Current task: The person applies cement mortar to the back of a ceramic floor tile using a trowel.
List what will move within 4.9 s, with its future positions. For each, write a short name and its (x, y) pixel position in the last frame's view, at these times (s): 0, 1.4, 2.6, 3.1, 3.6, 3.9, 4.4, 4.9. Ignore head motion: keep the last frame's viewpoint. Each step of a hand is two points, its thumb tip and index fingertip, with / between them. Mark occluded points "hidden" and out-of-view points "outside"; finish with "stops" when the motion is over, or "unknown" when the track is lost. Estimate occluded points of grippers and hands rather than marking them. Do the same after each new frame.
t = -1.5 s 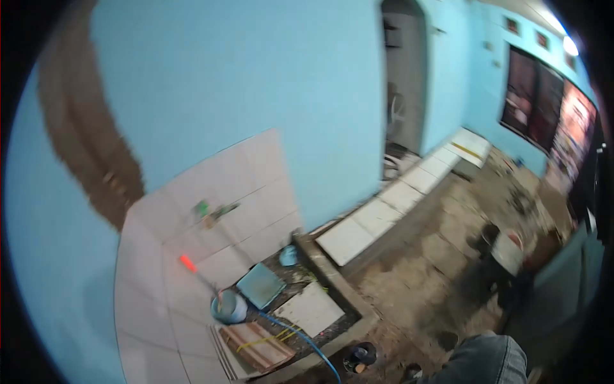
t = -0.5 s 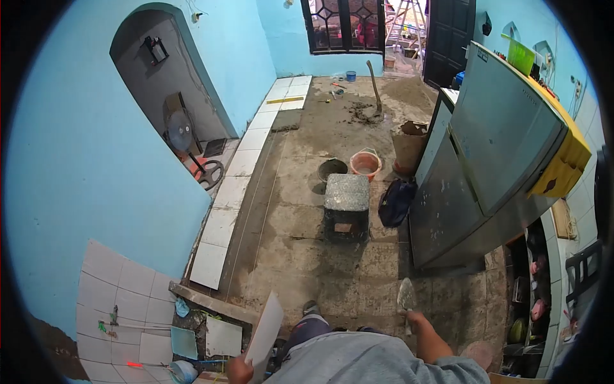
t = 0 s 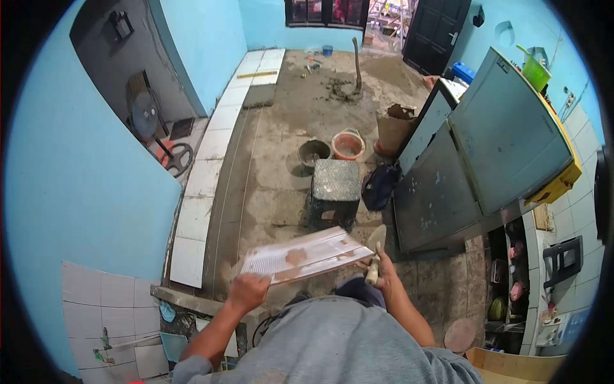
square ceramic floor tile: (305, 256) (340, 167) (342, 186) stops
mortar trowel: (375, 250) (383, 156) (417, 229) (386, 241) (349, 232) (319, 188) (308, 155) (326, 191)
left hand: (265, 287)/(266, 285) (322, 171)/(328, 166) (327, 216)/(322, 210) (234, 343)/(231, 344) (244, 323)/(246, 324) (226, 298)/(227, 297) (209, 250)/(209, 252) (171, 196)/(170, 198)
right hand: (381, 245)/(362, 253) (375, 168)/(375, 172) (407, 245)/(410, 244) (382, 265)/(387, 262) (361, 253)/(363, 249) (327, 209)/(331, 204) (312, 176)/(317, 171) (303, 206)/(310, 208)

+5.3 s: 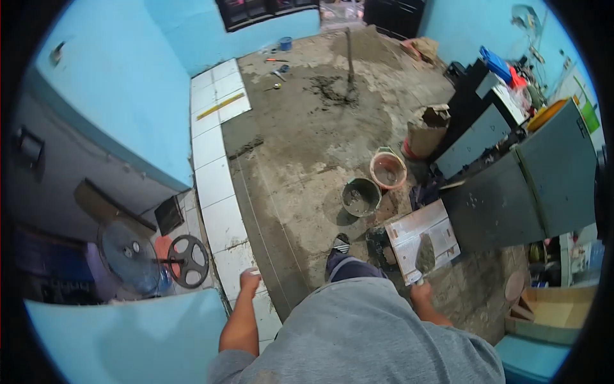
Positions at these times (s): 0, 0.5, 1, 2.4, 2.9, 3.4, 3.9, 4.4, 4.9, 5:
mortar trowel: (424, 260) (382, 183) (358, 191) (357, 193) (358, 192) (361, 197) (356, 194) (350, 193) stops
left hand: (260, 279)/(258, 270) (265, 232)/(264, 229) (304, 186)/(305, 182) (314, 213)/(315, 208) (313, 215)/(314, 210) (314, 213)/(314, 209) (316, 212)/(317, 209) (317, 216)/(318, 212) stops
right hand: (413, 284)/(422, 282) (381, 200)/(382, 203) (350, 201)/(354, 204) (354, 201)/(358, 203) (355, 197)/(355, 199) (356, 204)/(359, 206) (352, 199)/(354, 203) (348, 198)/(348, 201) stops

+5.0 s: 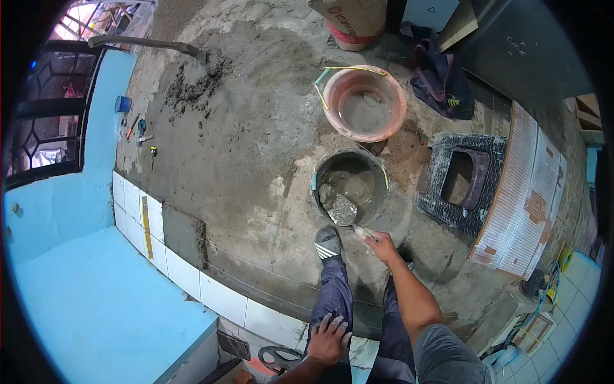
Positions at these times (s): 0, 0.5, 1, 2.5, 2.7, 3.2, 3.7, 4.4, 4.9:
mortar trowel: (347, 216) (375, 242) (571, 279) (568, 271) (569, 274) (572, 275) (574, 277) (574, 276) (563, 271)
left hand: (350, 336)/(346, 323) (349, 335)/(343, 322) (339, 356)/(332, 344) outside outside outside outside outside outside
right hand: (363, 238)/(362, 237) (399, 282)/(399, 275) (549, 331)/(554, 316) (553, 305)/(556, 296) (556, 307)/(557, 298) (560, 306)/(560, 298) (556, 313)/(557, 302) (551, 316)/(553, 306) (537, 315)/(541, 305)

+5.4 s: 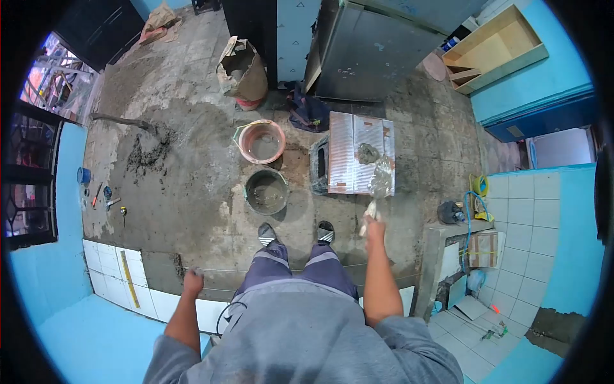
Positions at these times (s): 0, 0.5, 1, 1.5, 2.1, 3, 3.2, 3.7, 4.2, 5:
mortar trowel: (378, 188) (408, 204) (420, 192) (408, 177) (402, 152) (381, 157) (379, 165) (385, 161) (391, 152) (395, 160)
left hand: (203, 275)/(197, 268) (279, 255)/(274, 249) (304, 271)/(303, 272) (343, 202)/(339, 199) (363, 293)/(360, 295) (422, 289)/(416, 288) (418, 299)/(412, 297) (422, 297)/(416, 296) (446, 259)/(439, 260) (449, 254)/(443, 254)
right hand: (368, 213)/(368, 211) (404, 228)/(405, 227) (422, 211)/(426, 205) (422, 195)/(424, 190) (413, 158)/(409, 152) (394, 172)/(392, 166) (397, 176)/(395, 172) (404, 162)/(403, 159) (405, 154)/(405, 151) (409, 159)/(405, 156)

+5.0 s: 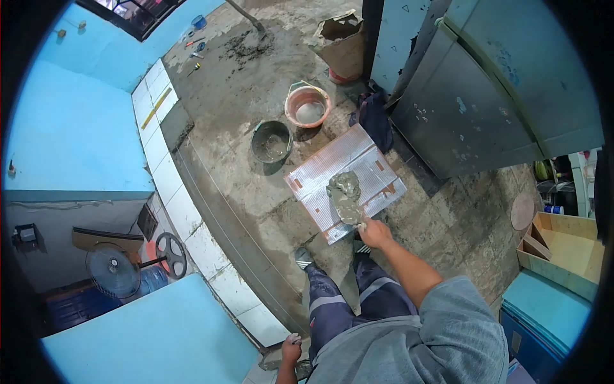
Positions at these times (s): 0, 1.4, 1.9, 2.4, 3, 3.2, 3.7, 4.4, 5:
mortar trowel: (349, 211) (322, 197) (353, 200) (334, 204) (355, 213) (388, 198) (402, 193) (399, 191) (368, 211)
left hand: (300, 341)/(298, 335) (231, 328)/(231, 321) (233, 325)/(233, 318) (241, 327)/(242, 319) (247, 323)/(248, 315) (260, 327)/(260, 319) (280, 325)/(280, 316) (273, 327)/(273, 319) (255, 329)/(255, 321)
right hand: (362, 225)/(366, 220) (321, 217)/(327, 218) (359, 217)/(363, 218) (332, 223)/(338, 223) (359, 224)/(357, 227) (396, 216)/(400, 217) (415, 207)/(418, 207) (408, 205)/(413, 205) (375, 226)/(381, 226)

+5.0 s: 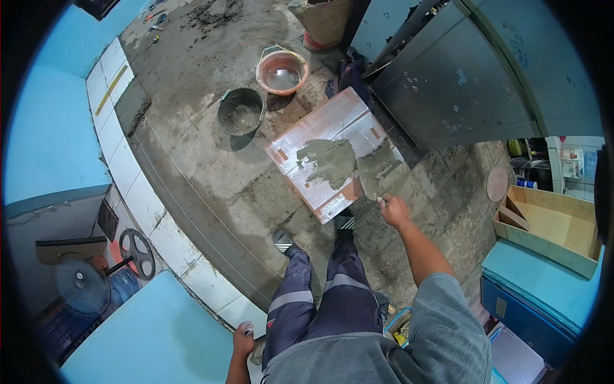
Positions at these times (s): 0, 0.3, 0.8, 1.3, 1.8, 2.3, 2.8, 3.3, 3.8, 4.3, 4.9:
square ceramic floor tile: (337, 155) (337, 155) (337, 155) (337, 155) (337, 155) (337, 155) (337, 155) (337, 155) (337, 155) (323, 153) (322, 157)
mortar trowel: (370, 183) (329, 216) (391, 159) (344, 182) (352, 154) (365, 107) (360, 113) (326, 145) (346, 142) (352, 139) (325, 148)
left hand: (252, 333)/(250, 324) (245, 333)/(242, 324) (248, 332)/(245, 322) (252, 325)/(249, 315) (241, 323)/(238, 313) (276, 316)/(271, 306) (280, 317)/(276, 307) (262, 330)/(258, 321) (282, 212)/(284, 211) (272, 172)/(277, 171) (261, 177)/(273, 178)
right hand: (380, 200)/(385, 200) (342, 230)/(347, 230) (395, 176)/(399, 177) (353, 201)/(357, 203) (361, 173)/(363, 174) (377, 120)/(379, 119) (368, 126)/(371, 130) (335, 164)/(339, 167) (358, 157)/(360, 156) (362, 154)/(364, 157) (328, 156)/(334, 161)

